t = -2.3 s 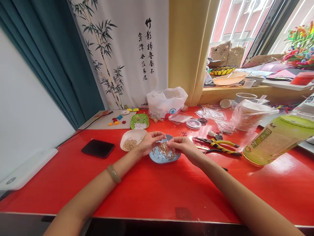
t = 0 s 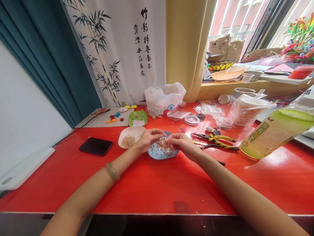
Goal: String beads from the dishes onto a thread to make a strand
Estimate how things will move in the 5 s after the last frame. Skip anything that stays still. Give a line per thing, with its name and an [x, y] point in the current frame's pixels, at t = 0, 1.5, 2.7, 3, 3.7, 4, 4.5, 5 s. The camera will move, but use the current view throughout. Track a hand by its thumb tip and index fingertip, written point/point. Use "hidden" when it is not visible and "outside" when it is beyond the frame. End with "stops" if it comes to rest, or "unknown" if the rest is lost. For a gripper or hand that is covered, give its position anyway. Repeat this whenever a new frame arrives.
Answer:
thin thread with small beads: [165, 138] [173, 129] [176, 128] [176, 129] stops
left hand: [164, 136]/[162, 134] [154, 129]/[156, 121] [170, 150]/[170, 145] [166, 147]/[167, 144] [166, 141]/[168, 142] [169, 143]/[171, 142] [163, 141]/[165, 140] [172, 147]/[174, 145]
right hand: [165, 141]/[168, 145] [175, 128]/[174, 131] [177, 128]/[176, 131] [177, 128]/[176, 131] [176, 128]/[176, 133] [176, 131]/[175, 131] [174, 132]/[174, 129] [175, 131]/[174, 128]

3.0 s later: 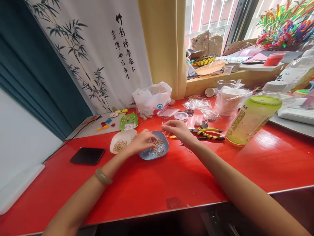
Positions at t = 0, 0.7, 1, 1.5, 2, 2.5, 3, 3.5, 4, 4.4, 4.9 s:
thin thread with small beads: [162, 127] [162, 127] [162, 127] [160, 128] [161, 128] [160, 128] [153, 136] stops
left hand: [157, 146]/[157, 143] [156, 141]/[159, 141] [159, 142]/[161, 141] [153, 140]/[156, 140] [163, 146]/[165, 144] [161, 142]/[162, 141] [150, 134]/[150, 132] [151, 135]/[150, 132] [151, 135]/[150, 133] [151, 135]/[150, 132] [153, 137]/[153, 135]
right hand: [163, 126]/[163, 130] [162, 127]/[163, 131] [162, 129]/[162, 129] [160, 131]/[161, 128] [162, 129]/[161, 127] [161, 130]/[161, 127] [154, 139]/[152, 141] [153, 139]/[152, 142] [153, 140]/[152, 142] [153, 139]/[152, 142] [155, 139]/[154, 142]

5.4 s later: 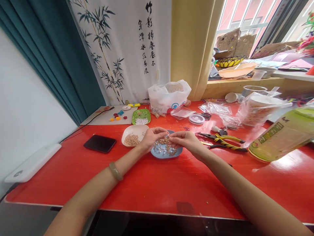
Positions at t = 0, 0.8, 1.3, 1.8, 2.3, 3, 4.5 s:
left hand: [168, 134]/[167, 133] [168, 133]/[168, 132] [166, 147]/[167, 148] [166, 148]/[168, 148] [167, 149]/[168, 150] [167, 150]/[168, 149] [166, 133]/[165, 132]

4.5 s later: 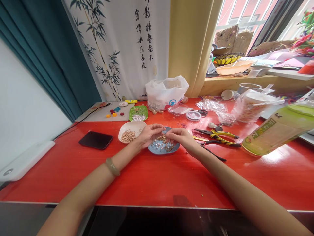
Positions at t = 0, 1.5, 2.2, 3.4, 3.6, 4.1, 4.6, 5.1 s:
left hand: [164, 130]/[162, 128] [162, 131]/[161, 129] [160, 146]/[161, 146] [163, 130]/[163, 128] [162, 130]/[163, 128] [162, 131]/[164, 128] [164, 131]/[165, 128] [155, 140]/[160, 141]

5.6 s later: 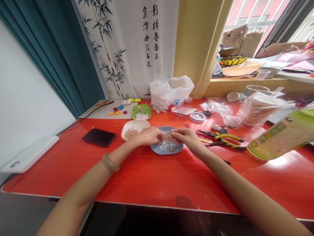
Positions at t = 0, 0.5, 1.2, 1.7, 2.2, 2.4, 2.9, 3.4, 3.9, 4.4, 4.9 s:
left hand: [158, 143]/[162, 144] [161, 145]/[162, 146] [159, 144]/[163, 146] [160, 144]/[162, 145] [168, 131]/[166, 128] [166, 130]/[166, 129] [166, 130]/[167, 129] [166, 130]/[167, 129] [167, 132]/[168, 129] [164, 141]/[167, 141] [163, 145]/[167, 146]
right hand: [171, 133]/[170, 136] [172, 132]/[172, 135] [172, 132]/[171, 134] [172, 132]/[172, 135] [170, 135]/[170, 139] [168, 137]/[169, 142] [168, 137]/[169, 143] [168, 137]/[169, 142] [168, 136]/[169, 142] [173, 130]/[173, 135] [172, 131]/[172, 135]

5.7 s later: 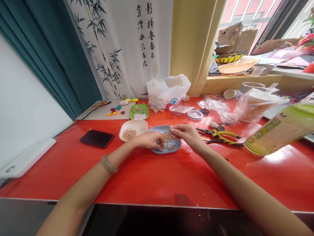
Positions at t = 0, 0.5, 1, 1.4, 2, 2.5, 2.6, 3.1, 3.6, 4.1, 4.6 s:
thin thread with small beads: [171, 128] [169, 128] [166, 133] [166, 133] [166, 133] [167, 132] [168, 131] [188, 153] [193, 153] [189, 152] [177, 151]
left hand: [161, 150]/[164, 151] [165, 132]/[166, 133] [162, 127]/[164, 126] [163, 128]/[165, 126] [165, 132]/[165, 130] [165, 130]/[165, 131] [166, 130]/[166, 131] [167, 131]/[167, 132] [168, 132]/[166, 134] [168, 130]/[171, 127] [179, 143]/[181, 143]
right hand: [170, 130]/[169, 133] [169, 131]/[169, 134] [166, 135]/[167, 140] [166, 135]/[168, 141] [166, 135]/[169, 140] [167, 133]/[167, 138] [170, 130]/[168, 137] [171, 135]/[171, 140] [174, 137]/[175, 142] [178, 127]/[178, 132] [191, 114]/[189, 116]

